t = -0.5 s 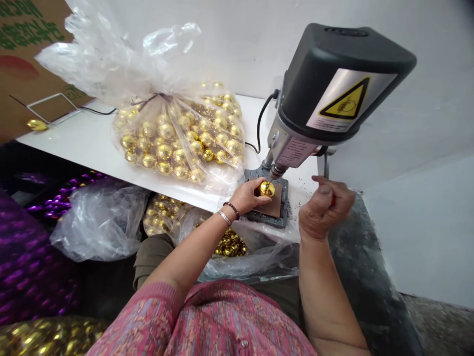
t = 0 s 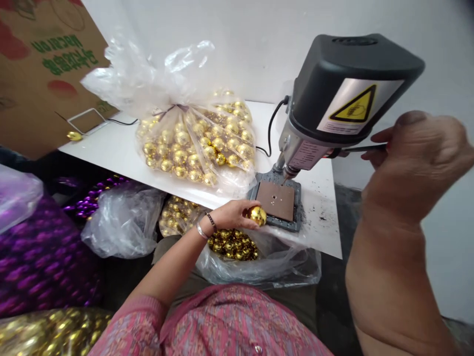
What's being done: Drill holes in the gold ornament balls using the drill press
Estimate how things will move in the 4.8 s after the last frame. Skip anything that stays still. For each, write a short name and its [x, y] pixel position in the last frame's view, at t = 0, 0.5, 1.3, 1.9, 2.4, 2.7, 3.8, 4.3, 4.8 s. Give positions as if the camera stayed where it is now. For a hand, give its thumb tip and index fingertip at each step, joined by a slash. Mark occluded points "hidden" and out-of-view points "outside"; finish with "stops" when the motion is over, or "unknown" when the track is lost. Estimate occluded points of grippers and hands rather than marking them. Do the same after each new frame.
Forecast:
drill press lever with red knob: [368, 148] [367, 149] [364, 150] [368, 150] [362, 154] [352, 169] [364, 148] stops
gold ornament ball: hidden hidden [256, 190] [270, 188] [274, 191] [275, 192] [268, 200] [232, 260] hidden
gold ornament ball: hidden hidden hidden hidden hidden hidden [233, 174] [234, 171] [243, 180]
left hand: [259, 223]/[261, 202] [211, 152]/[215, 150] [263, 192]/[259, 185] [276, 196]/[272, 181] [278, 201]/[275, 181] [278, 201]/[276, 181] [272, 212]/[271, 193] [234, 174]/[233, 171] [246, 189]/[244, 171]

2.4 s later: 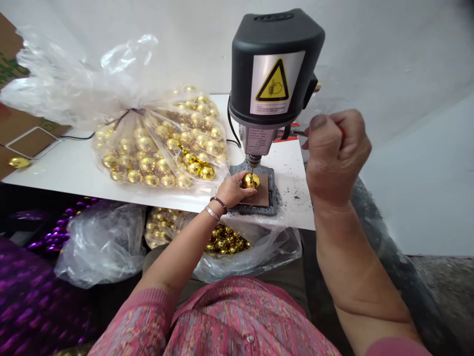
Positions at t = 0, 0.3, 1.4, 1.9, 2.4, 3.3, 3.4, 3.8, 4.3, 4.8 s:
drill press lever with red knob: [302, 133] [299, 149] [306, 127] [304, 128] [302, 129] [304, 123] [304, 120] [302, 113] [303, 115] [305, 112]
gold ornament ball: [251, 182] [252, 183] [246, 192] [221, 259] hidden hidden hidden hidden hidden hidden
gold ornament ball: hidden hidden [205, 174] [208, 171] [214, 178] [231, 191] [235, 189] [239, 182] [247, 182] [250, 182]
left hand: [254, 191]/[249, 172] [254, 192]/[250, 173] [248, 204]/[246, 185] [209, 173]/[208, 171] [219, 186]/[215, 169] [239, 198]/[227, 182] [241, 195]/[232, 181] [244, 186]/[240, 178] [250, 190]/[246, 177] [255, 192]/[250, 173]
right hand: [318, 116]/[314, 137] [300, 155]/[298, 163] [331, 83]/[319, 115] unknown

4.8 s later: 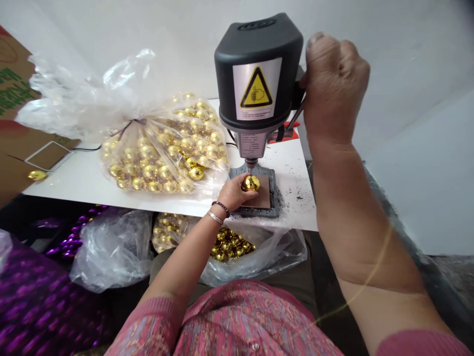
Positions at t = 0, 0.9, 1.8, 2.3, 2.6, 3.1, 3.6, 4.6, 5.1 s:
drill press lever with red knob: [298, 113] [292, 150] [294, 136] [295, 133] [297, 131] [298, 127] [298, 111] [299, 111] [293, 149]
gold ornament ball: [251, 184] [253, 184] [251, 186] [220, 261] hidden hidden hidden hidden hidden
gold ornament ball: hidden hidden hidden hidden [191, 163] [215, 192] [232, 188] [251, 184] [253, 185]
left hand: [256, 194]/[250, 175] [256, 193]/[251, 176] [257, 194]/[252, 177] [200, 183]/[203, 178] [196, 173]/[203, 168] [213, 193]/[217, 184] [233, 187]/[231, 179] [257, 193]/[251, 175] [257, 193]/[251, 175]
right hand: [321, 32]/[314, 73] [298, 164]/[296, 162] [312, 122]/[310, 138] unknown

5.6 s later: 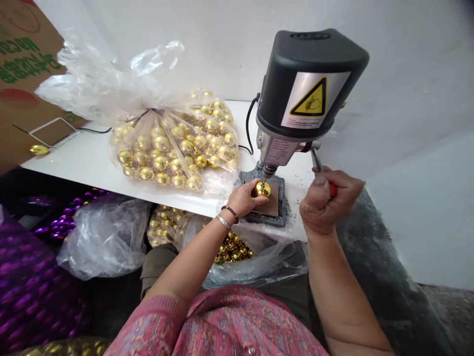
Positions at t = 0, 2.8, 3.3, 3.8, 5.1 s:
drill press lever with red knob: [318, 164] hidden hidden [334, 137] [326, 128]
gold ornament ball: hidden hidden [236, 222] [233, 202] [258, 190]
left hand: [266, 199]/[262, 182] [159, 230]/[157, 235] [235, 229]/[238, 209] [242, 213]/[235, 192] [260, 198]/[258, 181]

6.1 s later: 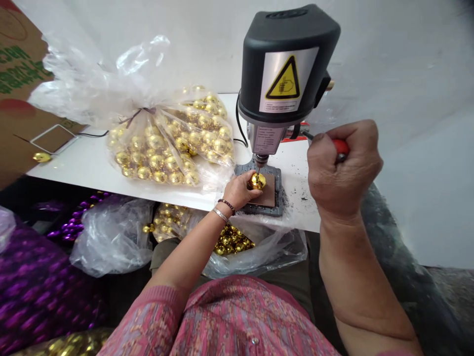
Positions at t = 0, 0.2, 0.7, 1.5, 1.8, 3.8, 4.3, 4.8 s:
drill press lever with red knob: [312, 137] [310, 141] [309, 147] [307, 150] [311, 144] hidden hidden [319, 121]
gold ornament ball: [258, 182] [258, 181] [258, 182] [258, 182] [259, 181] [200, 236] hidden hidden
left hand: [259, 191]/[257, 172] [259, 191]/[257, 172] [259, 191]/[258, 173] [259, 191]/[258, 173] [260, 192]/[257, 172] [188, 234]/[193, 224] [201, 157]/[203, 159] [226, 155]/[227, 148]
right hand: [322, 137]/[326, 144] [318, 147]/[321, 152] [313, 158]/[313, 159] [306, 169]/[306, 168] [321, 145]/[320, 151] unknown

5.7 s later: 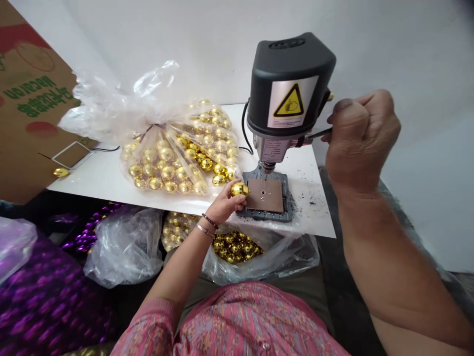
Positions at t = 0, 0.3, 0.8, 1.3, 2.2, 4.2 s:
drill press lever with red knob: [321, 133] [321, 128] [319, 124] [318, 120] [314, 154] [320, 136]
gold ornament ball: [239, 191] [252, 187] [257, 184] [263, 187] [265, 187] hidden
left hand: [246, 195]/[242, 179] [259, 192]/[250, 183] [264, 191]/[259, 183] [269, 197]/[261, 180] [269, 198]/[261, 182] [226, 186]/[223, 178]
right hand: [347, 99]/[342, 119] [343, 76]/[356, 102] unknown

